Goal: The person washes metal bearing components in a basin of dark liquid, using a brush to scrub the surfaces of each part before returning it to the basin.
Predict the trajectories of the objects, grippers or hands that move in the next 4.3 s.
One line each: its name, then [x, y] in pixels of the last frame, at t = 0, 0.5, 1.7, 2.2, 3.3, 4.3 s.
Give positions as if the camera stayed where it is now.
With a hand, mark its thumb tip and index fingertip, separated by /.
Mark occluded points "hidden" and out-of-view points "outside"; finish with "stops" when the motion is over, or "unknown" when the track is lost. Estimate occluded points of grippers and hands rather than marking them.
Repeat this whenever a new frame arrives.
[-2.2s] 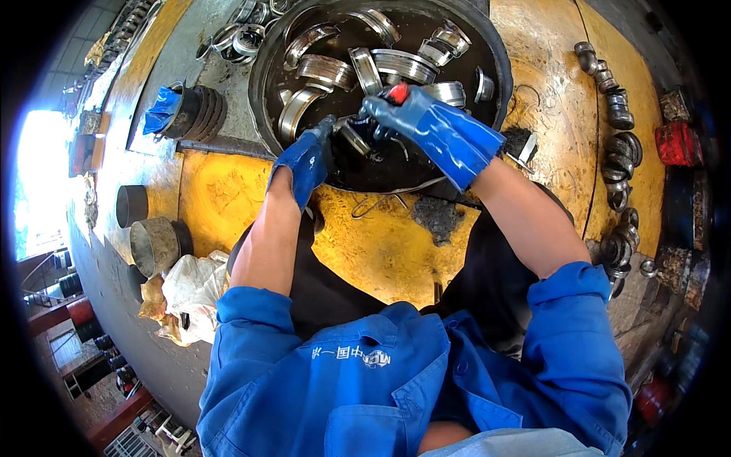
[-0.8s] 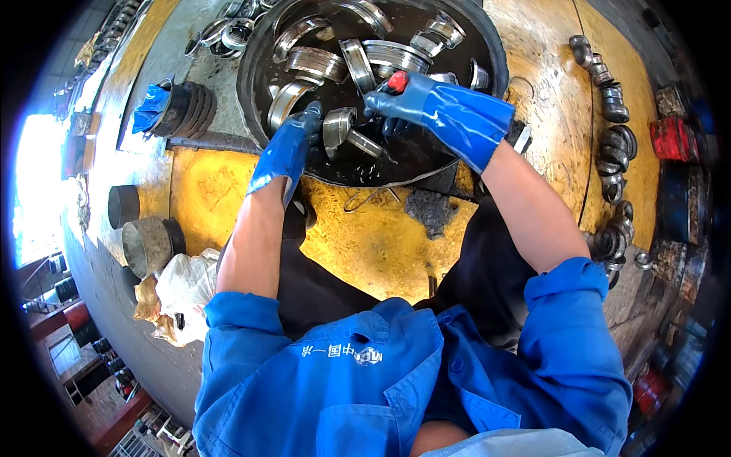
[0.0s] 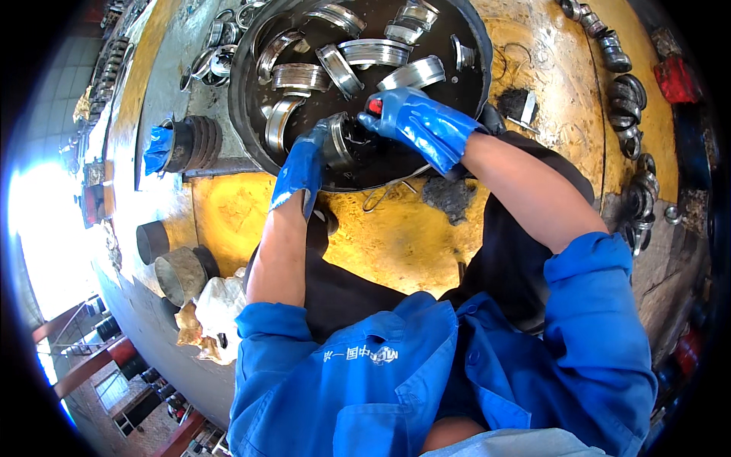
brush with red-tipped handle: [364, 122] [350, 140] [381, 134] [414, 127] [376, 94] [347, 174]
steel bearing ring: [338, 142] [333, 153] [335, 143] [359, 128] [343, 129] [344, 136]
left hand: [323, 120]/[334, 126] [321, 126]/[336, 129] [329, 153]/[330, 118] [358, 148]/[359, 142] [352, 142]/[346, 136] [319, 122]/[326, 118]
right hand: [361, 117]/[376, 110] [356, 139]/[341, 126] [408, 141]/[395, 127] [424, 128]/[415, 121] [364, 91]/[384, 94] [354, 183]/[346, 177]

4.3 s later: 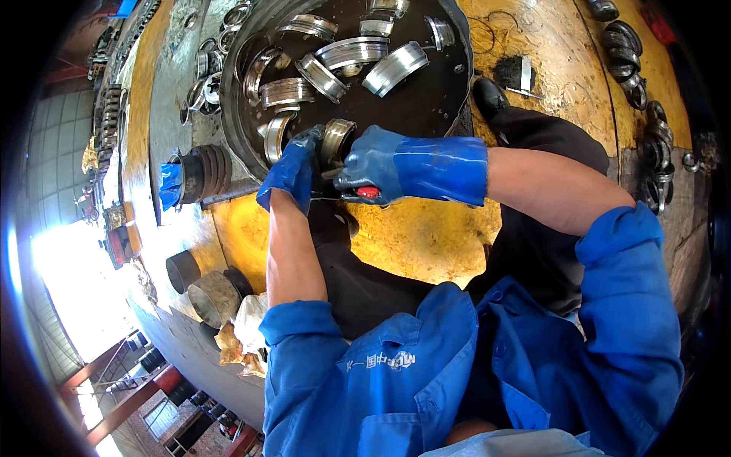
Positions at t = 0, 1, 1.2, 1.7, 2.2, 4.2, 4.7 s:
brush with red-tipped handle: [345, 181] [352, 166] [354, 167] [346, 94] [353, 137] [335, 111] [317, 126]
steel bearing ring: [337, 143] [325, 152] [326, 151] [332, 148] [332, 147] [322, 157] [321, 156]
left hand: [309, 134]/[317, 128] [300, 143]/[311, 144] [310, 151]/[314, 144] [305, 143]/[317, 140] [304, 134]/[317, 137] [299, 147]/[315, 152] [304, 142]/[318, 144]
right hand: [353, 188]/[344, 184] [356, 172]/[352, 168] [359, 175]/[354, 170] [333, 86]/[351, 91] [340, 135]/[362, 131] [330, 101]/[346, 105] [317, 132]/[317, 125]

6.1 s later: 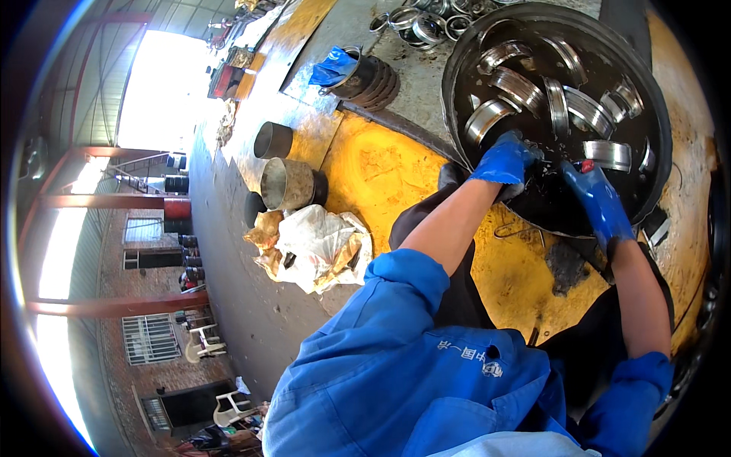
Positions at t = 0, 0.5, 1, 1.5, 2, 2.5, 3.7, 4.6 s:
brush with red-tipped handle: [568, 168] [563, 163] [574, 157] [565, 182] [561, 209] [568, 165] [558, 181] [583, 157]
left hand: [524, 158]/[536, 153] [527, 167]/[533, 142] [533, 161]/[533, 129] [525, 158]/[523, 145] [533, 136]/[536, 152] [527, 138]/[531, 152] [528, 141]/[531, 148] [527, 172]/[533, 142]
right hand: [565, 164]/[573, 172] [565, 157]/[570, 164] [571, 154]/[574, 154] [564, 183]/[559, 171] [566, 218]/[557, 207] [576, 175]/[569, 162] [563, 187]/[559, 177] [580, 150]/[583, 154]

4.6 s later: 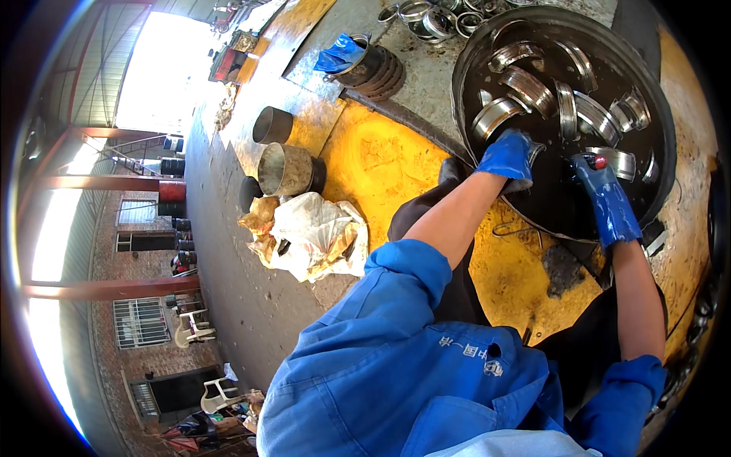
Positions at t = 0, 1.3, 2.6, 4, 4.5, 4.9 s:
brush with red-tipped handle: [580, 163] [544, 170] [564, 147] [570, 187] [551, 199] [548, 156]
steel bearing ring: [533, 158] [519, 166] [519, 169] [529, 166] [521, 162] [513, 164]
left hand: [524, 175]/[531, 147] [518, 155]/[521, 142] [522, 159]/[529, 151] [524, 146]/[529, 156] [515, 143]/[518, 146] [529, 138]/[533, 154]
right hand: [578, 157]/[581, 161] [549, 183]/[548, 176] [574, 145]/[570, 145] [571, 177]/[567, 178] [547, 201]/[548, 197] [557, 150]/[556, 149]

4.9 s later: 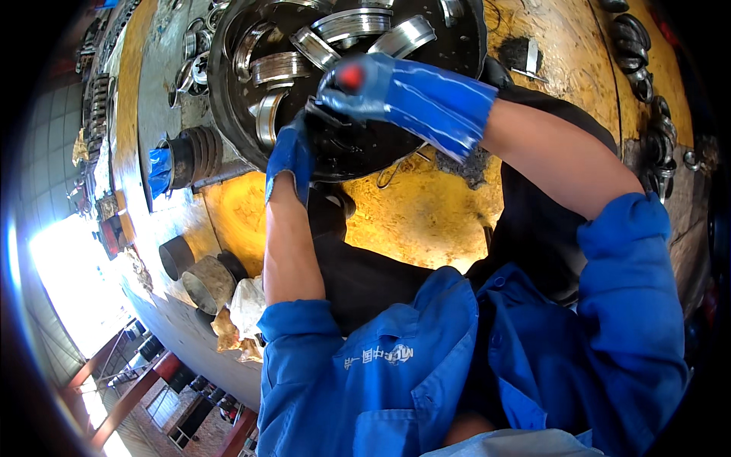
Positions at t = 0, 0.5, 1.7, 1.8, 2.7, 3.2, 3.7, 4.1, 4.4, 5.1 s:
brush with red-tipped handle: [333, 103] [343, 80] [382, 120] [380, 114] [364, 130] [377, 127] [373, 68] [357, 106] [353, 103] [350, 94]
steel bearing ring: [323, 133] [326, 132] [316, 110] [316, 110] [325, 105] [325, 106] [335, 107] [343, 116] [342, 121] [334, 127]
left hand: [315, 100]/[335, 106] [317, 123]/[318, 119] [308, 130]/[317, 121] [307, 128]/[318, 120] [317, 125]/[330, 120] [324, 123]/[336, 119] [324, 133]/[329, 122] [337, 116]/[335, 103] [338, 110]/[321, 110] [311, 110]/[322, 118]
right hand: [334, 91]/[337, 88] [336, 78]/[348, 78] [409, 140]/[378, 124] [403, 134]/[373, 118] [393, 141]/[359, 132] [401, 131]/[371, 132] [375, 76]/[364, 64] [368, 114]/[350, 109] [354, 105]/[359, 95] [343, 91]/[344, 107]

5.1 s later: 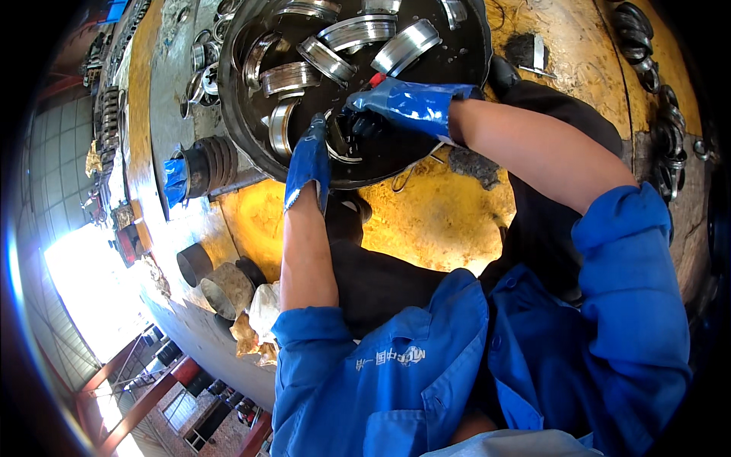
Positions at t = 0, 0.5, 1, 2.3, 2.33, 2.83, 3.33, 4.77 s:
brush with red-tipped handle: [356, 103] [363, 133] [354, 127] [350, 107] [349, 110] [347, 118] [360, 129] [351, 136]
left hand: [319, 121]/[331, 127] [322, 115]/[332, 120] [322, 113]/[341, 114] [321, 136]/[321, 129] [320, 135]/[320, 129] [315, 125]/[325, 130] [315, 119]/[329, 120] [323, 121]/[327, 127]
right hand: [349, 100]/[352, 116] [371, 144]/[365, 139] [371, 134]/[357, 132] [344, 95]/[348, 112] [344, 99]/[347, 115] [345, 104]/[346, 120] [374, 132]/[372, 126] [363, 143]/[357, 138]

